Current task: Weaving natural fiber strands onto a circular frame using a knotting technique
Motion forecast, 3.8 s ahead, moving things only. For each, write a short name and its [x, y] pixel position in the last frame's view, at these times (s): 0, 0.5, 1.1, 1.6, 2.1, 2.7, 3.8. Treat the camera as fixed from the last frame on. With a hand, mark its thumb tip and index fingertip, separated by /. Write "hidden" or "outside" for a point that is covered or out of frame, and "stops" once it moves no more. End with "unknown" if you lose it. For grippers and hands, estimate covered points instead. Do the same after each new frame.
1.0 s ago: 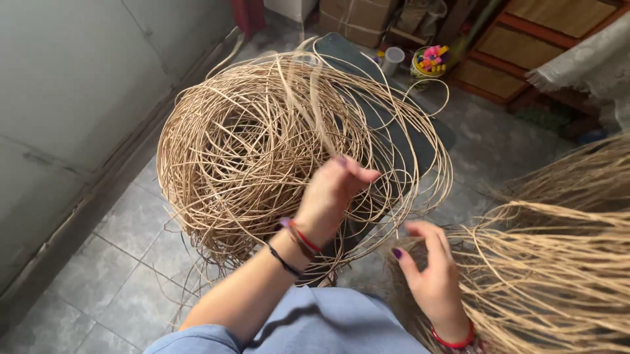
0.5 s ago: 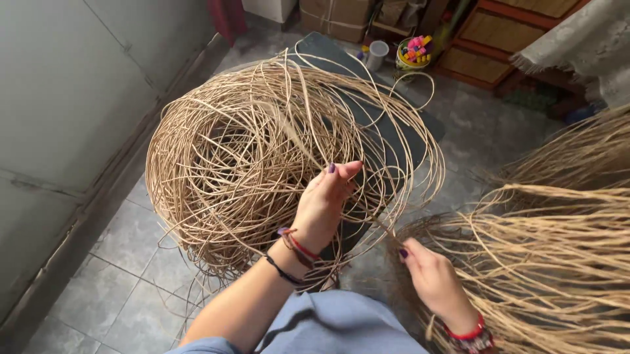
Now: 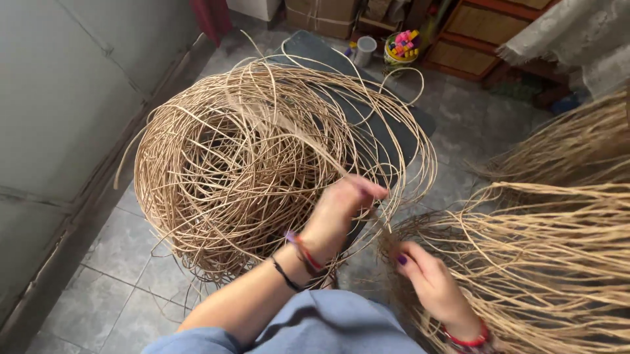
thin tan fiber strands: [343, 172] [375, 207] [372, 244] [399, 287] outside outside outside
left hand: [368, 193]/[384, 197] [393, 231]/[408, 235] [378, 259]/[390, 277] [407, 315]/[420, 329] outside outside outside
right hand: [404, 259]/[392, 256] [397, 258]/[387, 254] [386, 298]/[376, 280] [399, 352]/outside outside outside outside

